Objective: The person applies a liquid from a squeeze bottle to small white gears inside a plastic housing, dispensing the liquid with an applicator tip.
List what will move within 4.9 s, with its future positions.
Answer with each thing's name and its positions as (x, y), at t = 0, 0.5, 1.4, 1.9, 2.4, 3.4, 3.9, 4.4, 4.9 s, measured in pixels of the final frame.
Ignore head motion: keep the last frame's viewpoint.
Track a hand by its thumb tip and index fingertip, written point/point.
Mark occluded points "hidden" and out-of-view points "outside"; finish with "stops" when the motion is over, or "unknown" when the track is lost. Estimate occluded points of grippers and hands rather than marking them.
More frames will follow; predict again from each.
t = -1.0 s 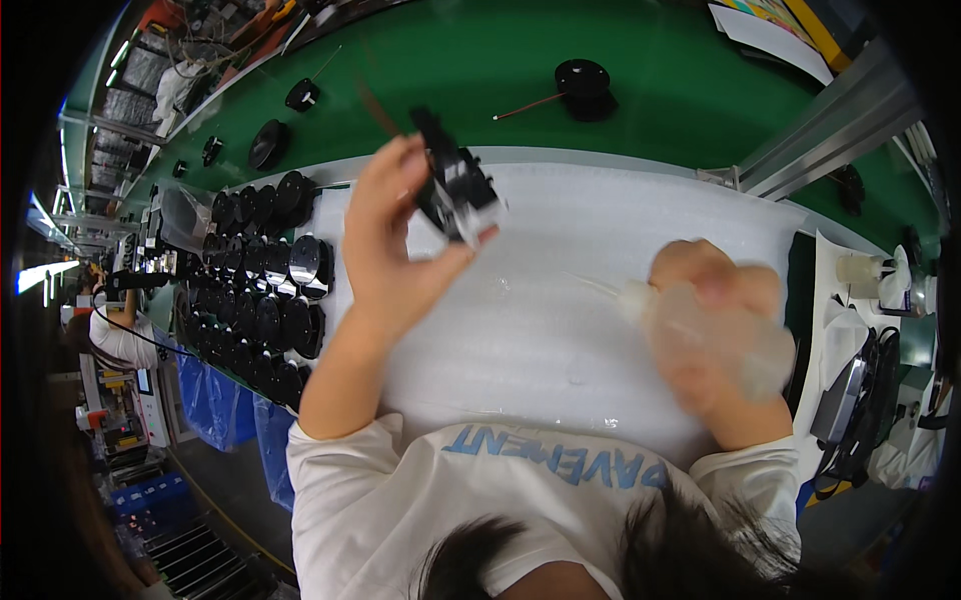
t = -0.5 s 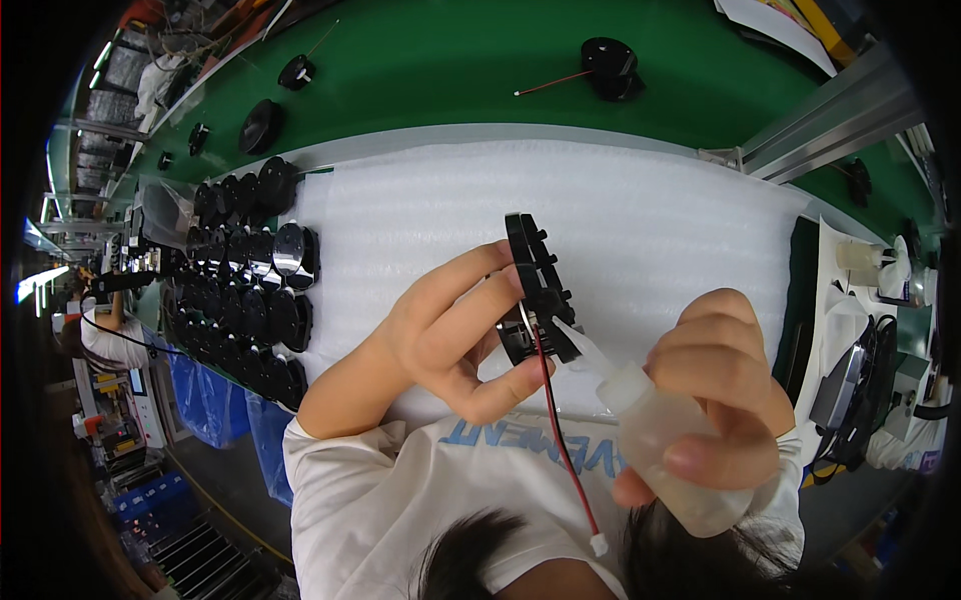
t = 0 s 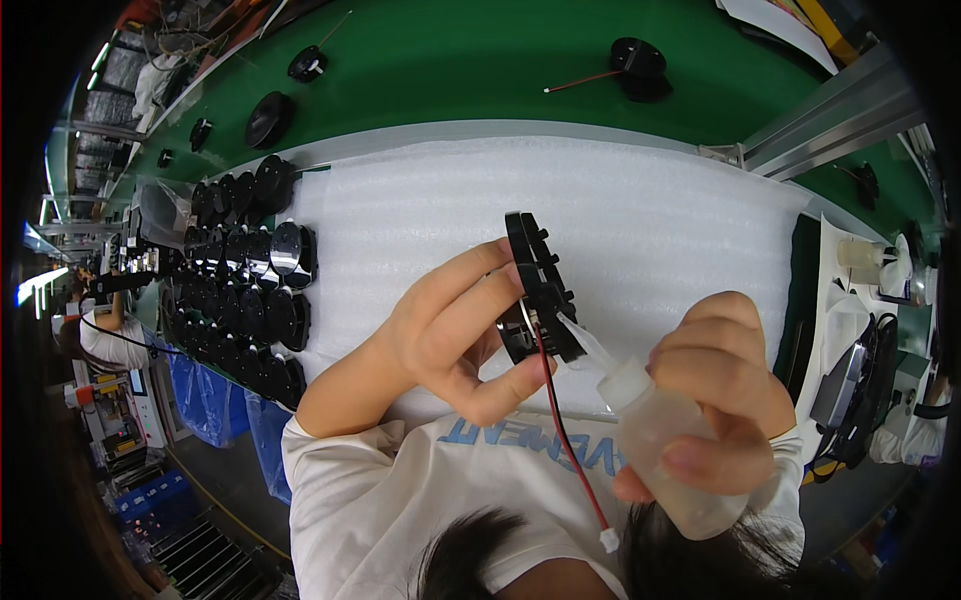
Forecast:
translucent squeeze bottle with applicator tip: (671, 447) (658, 458) (650, 456) (651, 443) (650, 258) (646, 194) (751, 392) (699, 415) (687, 430)
black plastic gear housing with red wire: (538, 294) (520, 281) (513, 283) (485, 276) (450, 113) (764, 119) stops
black plastic gear housing with red wire: (308, 64) (308, 64) (308, 64) (308, 64) (308, 64) outside (571, 237) (569, 251) (562, 248)
left hand: (523, 351)/(534, 295) (506, 320)/(486, 236) (540, 384)/(477, 239) (457, 352)/(455, 220) (486, 123)/(433, 95) (458, 23)/outside (530, 292)/(527, 199) (540, 327)/(545, 226) (536, 330)/(537, 225)
right hand: (609, 497)/(674, 455) (604, 466)/(652, 466) (600, 466)/(642, 472) (597, 455)/(647, 449) (636, 283)/(617, 248) (663, 176)/(619, 181) (691, 454)/(770, 361) (631, 476)/(710, 402) (627, 477)/(690, 421)

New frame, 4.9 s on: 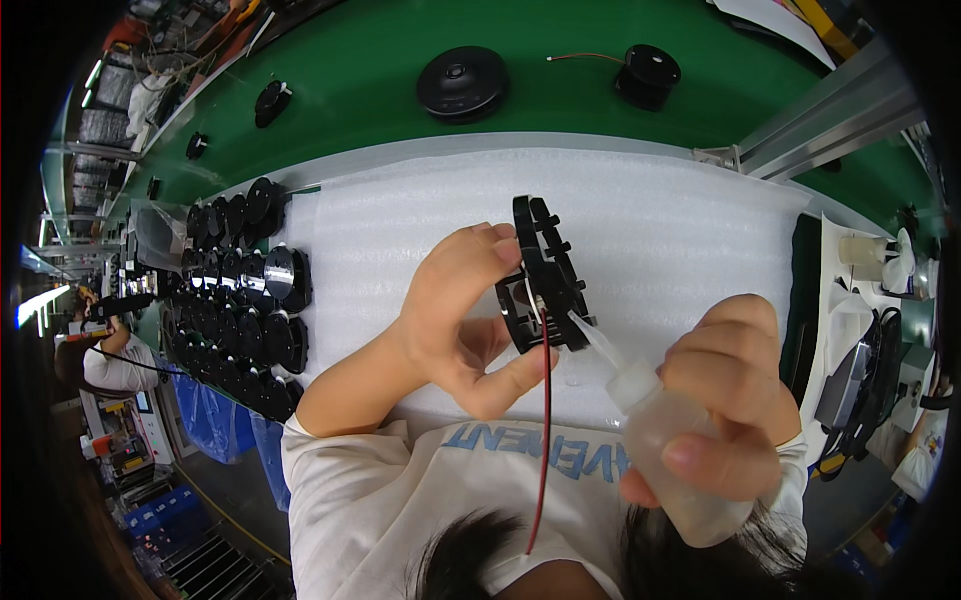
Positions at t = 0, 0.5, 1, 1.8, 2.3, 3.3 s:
translucent squeeze bottle with applicator tip: (679, 457) (662, 470) (665, 464) (658, 444) (644, 200) (610, 179)
black plastic gear housing with red wire: (542, 279) (519, 276) (529, 284) (480, 263) (452, 47) (539, 63)
black plastic gear housing with red wire: (272, 102) (272, 102) (272, 102) (272, 102) (272, 102) (342, 36)
left hand: (529, 350)/(522, 247) (530, 338)/(484, 231) (558, 363)/(483, 236) (439, 321)/(465, 222) (487, 65)/(426, 44) (337, 60)/(317, 28)
right hand: (619, 501)/(679, 451) (612, 474)/(657, 477) (612, 491)/(668, 475) (604, 460)/(657, 449) (672, 178)/(625, 188) (616, 151)/(588, 167)

